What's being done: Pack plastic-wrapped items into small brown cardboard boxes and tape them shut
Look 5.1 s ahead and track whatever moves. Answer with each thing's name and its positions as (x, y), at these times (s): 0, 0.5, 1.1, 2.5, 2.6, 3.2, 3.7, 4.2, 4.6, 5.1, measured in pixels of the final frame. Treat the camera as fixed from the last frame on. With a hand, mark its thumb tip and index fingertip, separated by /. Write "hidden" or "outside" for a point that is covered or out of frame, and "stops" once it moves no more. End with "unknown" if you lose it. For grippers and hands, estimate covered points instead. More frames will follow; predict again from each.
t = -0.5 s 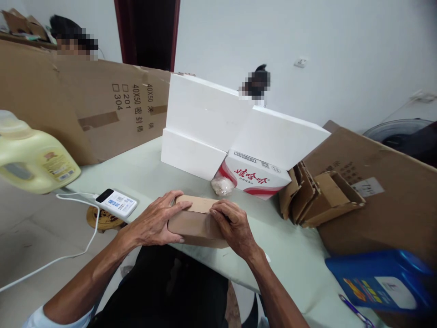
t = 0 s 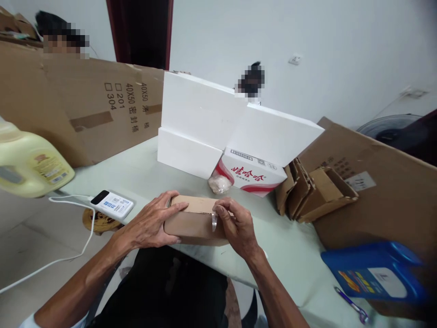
small brown cardboard box: (195, 220) (197, 227) (198, 231) (198, 232) (198, 231) (198, 232) (197, 231) (198, 229) (199, 226) (200, 232)
strip of clear tape: (214, 220) (240, 195) (226, 183) hidden hidden hidden hidden hidden hidden hidden
left hand: (174, 237)/(187, 205) (165, 239)/(185, 211) (166, 242)/(185, 212) (165, 240)/(185, 212) (165, 240)/(184, 211) (165, 240)/(184, 212) (166, 238)/(184, 212) (164, 238)/(185, 210) (168, 238)/(185, 205) (172, 222)/(184, 208)
right hand: (218, 205)/(216, 213) (239, 191)/(240, 194) (223, 182)/(227, 185) (222, 182)/(229, 180) (222, 182)/(227, 182) (222, 183)/(223, 180) (222, 185)/(223, 179) (222, 187)/(226, 181) (238, 203)/(234, 196) (228, 253)/(233, 247)

